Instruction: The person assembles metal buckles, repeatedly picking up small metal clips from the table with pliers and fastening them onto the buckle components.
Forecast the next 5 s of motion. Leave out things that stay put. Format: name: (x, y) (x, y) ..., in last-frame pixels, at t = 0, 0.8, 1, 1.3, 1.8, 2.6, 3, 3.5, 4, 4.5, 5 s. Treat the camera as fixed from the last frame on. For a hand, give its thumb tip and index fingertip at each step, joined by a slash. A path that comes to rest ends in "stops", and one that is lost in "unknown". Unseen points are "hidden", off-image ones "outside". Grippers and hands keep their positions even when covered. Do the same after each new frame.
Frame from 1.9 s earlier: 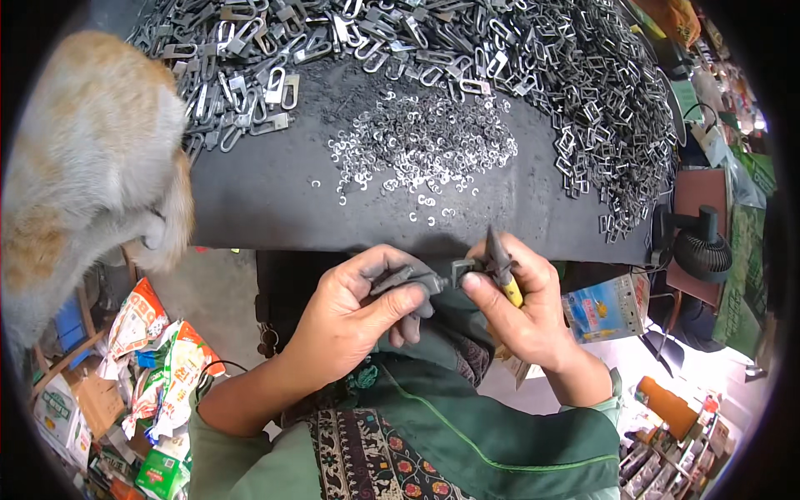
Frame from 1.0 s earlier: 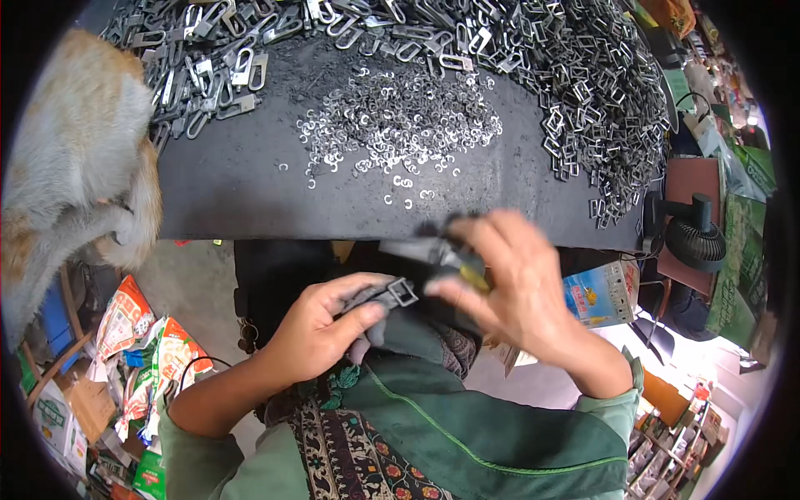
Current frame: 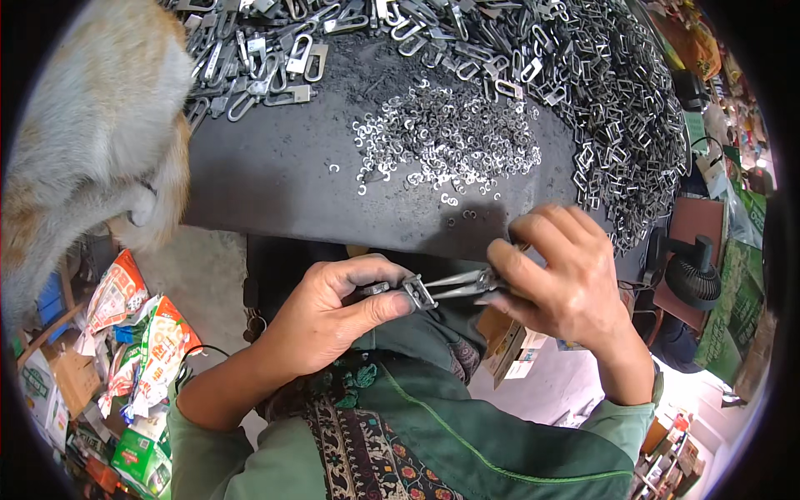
yellow-handled pliers: (482, 280) (486, 316) (495, 303) (596, 206) (527, 282) (471, 283) (494, 231) (496, 242) (503, 285) (480, 309) (578, 229)
metal snap hooks: (381, 289) (403, 311) (399, 305) (348, 253) (430, 299) (411, 318) (403, 317) (395, 282) (421, 295) (413, 306) hidden
rectangular buckle ring: (419, 294) (433, 319) (423, 310) hidden hidden hidden hidden hidden hidden hidden hidden
rectangular buckle ring: hidden hidden hidden hidden (498, 285) (439, 314) (429, 318) (418, 285) (444, 299) (437, 305) hidden
small C-shaped clip: hidden hidden hidden hidden hidden (449, 220) (447, 221) (445, 234) (447, 297) hidden hidden
left hand: (405, 303)/(410, 293) (421, 325)/(426, 314) (414, 319)/(418, 312) (350, 253)/(361, 243) (433, 307)/(445, 290) (423, 329)/(431, 317) (416, 326)/(422, 310) (407, 296)/(412, 284) (431, 307)/(437, 297) (370, 190)/(344, 124) (300, 59)/(304, 48)
right hand: (493, 291)/(502, 254) (496, 323)/(511, 293) (510, 310)/(525, 291) (587, 211)/(601, 206) (502, 290)/(511, 283) (463, 310)/(483, 267) (503, 257)/(516, 221) (508, 262)/(524, 228) (510, 300)/(522, 255) (481, 322)/(497, 294) (569, 231)/(583, 221)

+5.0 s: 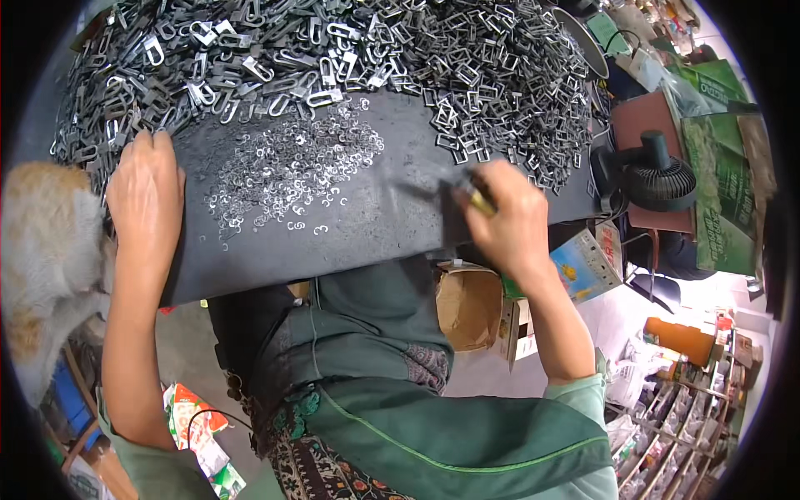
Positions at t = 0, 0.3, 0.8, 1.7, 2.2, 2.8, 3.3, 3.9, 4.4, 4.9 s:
yellow-handled pliers: (471, 191) (443, 145) (437, 211) (356, 289) (338, 222) (351, 290) (367, 296) (457, 157) (392, 271) (359, 289)
metal snap hooks: hidden (130, 157) (235, 309) (324, 329) (286, 321) (287, 314) (301, 319) (290, 309) (332, 311) (320, 322)
rectangular buckle ring: hidden hidden (414, 223) (350, 317) (307, 316) (306, 313) (323, 321) hidden hidden hidden
rectangular buckle ring: hidden hidden hidden hidden hidden hidden hidden hidden (354, 290) (336, 312)
small C-shaped clip: hidden hidden hidden (319, 232) (297, 228) (307, 313) hidden hidden hidden hidden
left hand: (164, 162)/(161, 154) (148, 157)/(139, 147) (233, 311)/(237, 279) (333, 333)/(341, 319) (296, 326)/(305, 311) (293, 322)/(303, 317) (309, 330)/(320, 315) (298, 318)/(295, 285) (326, 317)/(344, 307) (318, 331)/(327, 314)
right hand: (464, 197)/(473, 180) (456, 158)/(466, 149) (415, 226)/(423, 220) (350, 306)/(363, 281) (357, 243)/(352, 206) (365, 303)/(356, 257) (383, 306)/(375, 265) (457, 171)/(476, 163) (363, 292)/(371, 277) (342, 320)/(345, 309)

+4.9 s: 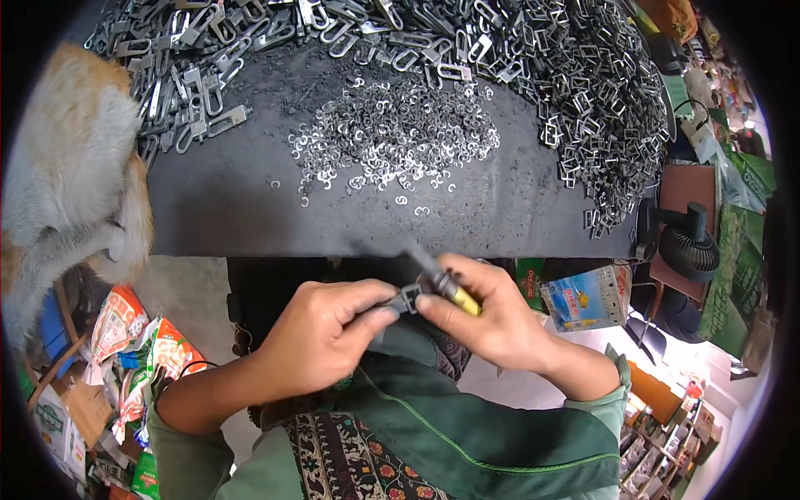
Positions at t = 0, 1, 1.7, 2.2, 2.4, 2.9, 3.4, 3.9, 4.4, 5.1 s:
yellow-handled pliers: (442, 280) (457, 195) (457, 260) (447, 321) (416, 294) (556, 190) (562, 156) (486, 276) (460, 262) (474, 201)
metal snap hooks: (390, 305) (368, 295) (372, 281) (374, 329) (355, 286) hidden hidden hidden hidden hidden
metal snap hooks: hidden hidden hidden hidden hidden hidden hidden (378, 299) (416, 292) (373, 316)
rectangular buckle ring: (411, 297) (395, 297) (398, 280) (401, 325) (369, 287) hidden hidden hidden hidden hidden
rectangular buckle ring: hidden hidden hidden hidden hidden hidden hidden (444, 282) (433, 287) (401, 321)
small C-shaped clip: hidden (402, 207) (399, 277) hidden hidden hidden hidden hidden hidden hidden
left hand: (386, 314)/(400, 297) (381, 314)/(390, 296) (379, 289)/(387, 271) (246, 219)/(259, 162) (186, 126)/(216, 87) (219, 132)/(221, 102) (215, 124)/(221, 97) (385, 305)/(389, 294) (398, 293)/(400, 282) (388, 327)/(398, 315)
right hand: (419, 308)/(421, 296) (482, 201)/(479, 169) (472, 274)/(474, 231) (449, 335)/(459, 304) (423, 313)/(437, 290) (552, 195)/(563, 186) (563, 168)/(572, 161) (449, 286)/(460, 280) (428, 290)/(429, 291) (503, 203)/(491, 179)

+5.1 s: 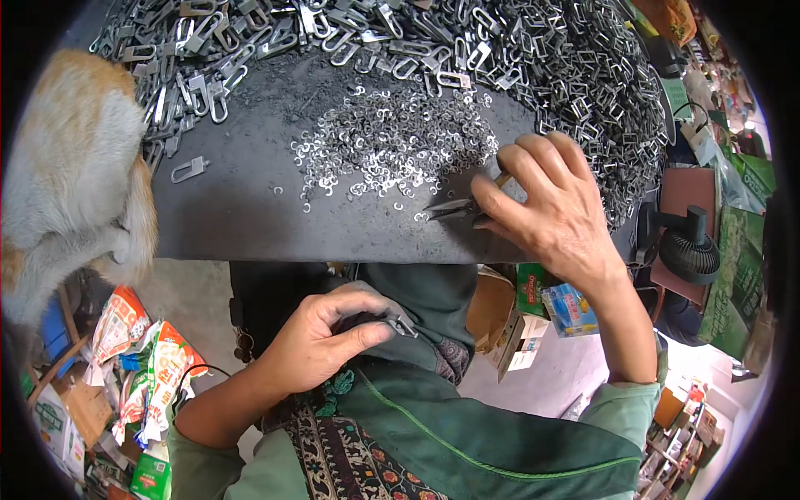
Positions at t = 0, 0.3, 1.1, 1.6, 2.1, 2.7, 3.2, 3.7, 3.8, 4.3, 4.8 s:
yellow-handled pliers: (475, 207) (472, 207) (486, 297) (554, 157) (496, 274) (469, 322) (465, 233) (459, 262) (457, 294) (450, 293) (446, 299)
metal snap hooks: (375, 320) (377, 311) (413, 300) (327, 268) (417, 299) (411, 318) (376, 311) (370, 306) (370, 305) (381, 303) (385, 296)
rectangular buckle ring: (402, 325) (404, 311) (435, 302) hidden hidden hidden hidden hidden hidden hidden hidden
rectangular buckle ring: hidden hidden hidden hidden (462, 273) (435, 318) (399, 303) (394, 304) (395, 307) (401, 306) (399, 295)
small C-shaped clip: (422, 216) (422, 218) (436, 300) hidden hidden hidden hidden hidden hidden hidden hidden
small C-shaped clip: hidden hidden (419, 216) (419, 216) (419, 216) (419, 216) (419, 216) (401, 258) (394, 304) hidden hidden
left hand: (389, 330)/(399, 319) (394, 324)/(402, 310) (422, 307)/(430, 297) (333, 268)/(340, 248) (414, 300)/(427, 296) (412, 350)/(420, 328) (383, 320)/(397, 306) (383, 320)/(388, 303) (383, 320)/(389, 308) (391, 316)/(397, 308) (238, 107)/(202, 80)
right hand: (503, 210)/(491, 187) (498, 211)/(491, 185) (492, 313)/(508, 279) (557, 171)/(569, 168) (470, 286)/(477, 267) (430, 326)/(438, 319) (469, 263)/(488, 226) (475, 269)/(490, 233) (465, 307)/(476, 268) (457, 304)/(464, 265) (452, 318)/(462, 287)

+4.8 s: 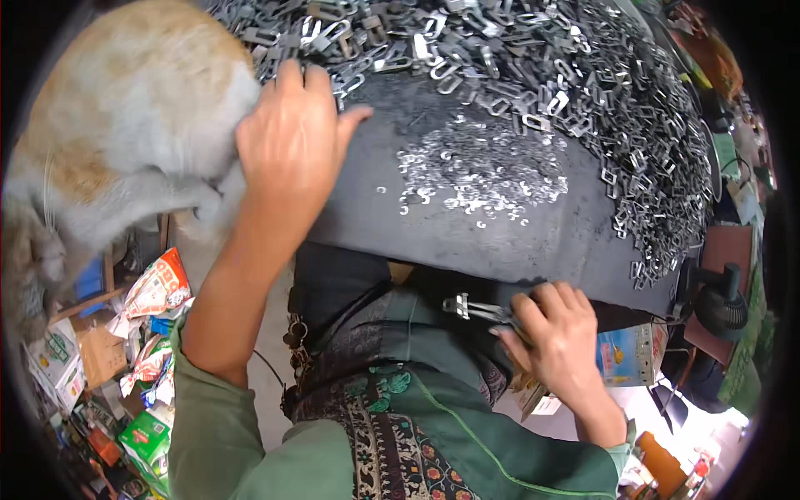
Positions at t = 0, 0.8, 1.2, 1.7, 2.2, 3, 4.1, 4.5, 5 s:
yellow-handled pliers: (504, 316) (598, 180) (614, 248) (553, 296) (529, 285) (533, 221) (537, 302) (519, 326) (628, 276)
metal snap hooks: hidden hidden (303, 100) (476, 303) (484, 309) (446, 329) (472, 301) (455, 315) (406, 277)
rectangular buckle ring: hidden hidden hidden (514, 292) (499, 308) (469, 338) (489, 308) (471, 325) hidden
left hand: (352, 111)/(323, 79) (313, 131)/(322, 101) (273, 83)/(307, 69) (477, 310)/(485, 300) (472, 312)/(480, 297) (455, 336)/(464, 332) (475, 312)/(483, 303) (461, 333)/(467, 322) (407, 285)/(413, 259)
right hand: (505, 335)/(520, 306) (608, 190)/(614, 186) (611, 252)/(619, 242) (515, 300)/(523, 289) (497, 320)/(501, 316) (560, 233)/(552, 203) (536, 319)/(550, 279) (528, 342)/(544, 306) (625, 282)/(638, 278)

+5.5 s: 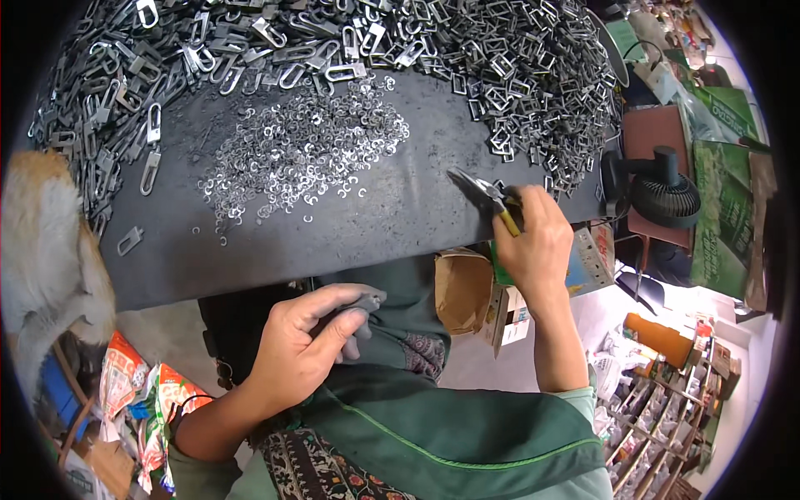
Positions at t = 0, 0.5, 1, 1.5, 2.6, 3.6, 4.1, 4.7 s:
yellow-handled pliers: (495, 197) (498, 216) (426, 295) (404, 236) (401, 300) (389, 308) (451, 281) (538, 177)
metal snap hooks: (362, 304) (379, 304) (362, 303) (337, 311) (327, 322) (321, 322) (415, 276) hidden
rectangular buckle ring: hidden (474, 217) (386, 292) (360, 297) (350, 320) (344, 319) (433, 278) hidden
left hand: (358, 311)/(376, 297) (371, 309)/(387, 298) (364, 310)/(369, 288) (336, 324)/(349, 298) (338, 332)/(345, 315) (159, 177)/(148, 104) (150, 151)/(166, 115) (180, 135)/(175, 135)
right hand: (500, 213)/(514, 201) (491, 224)/(500, 211) (401, 307)/(403, 291) (405, 264)/(418, 221) (405, 321)/(411, 269) (402, 318)/(396, 285) (457, 286)/(470, 260) (535, 179)/(547, 167)

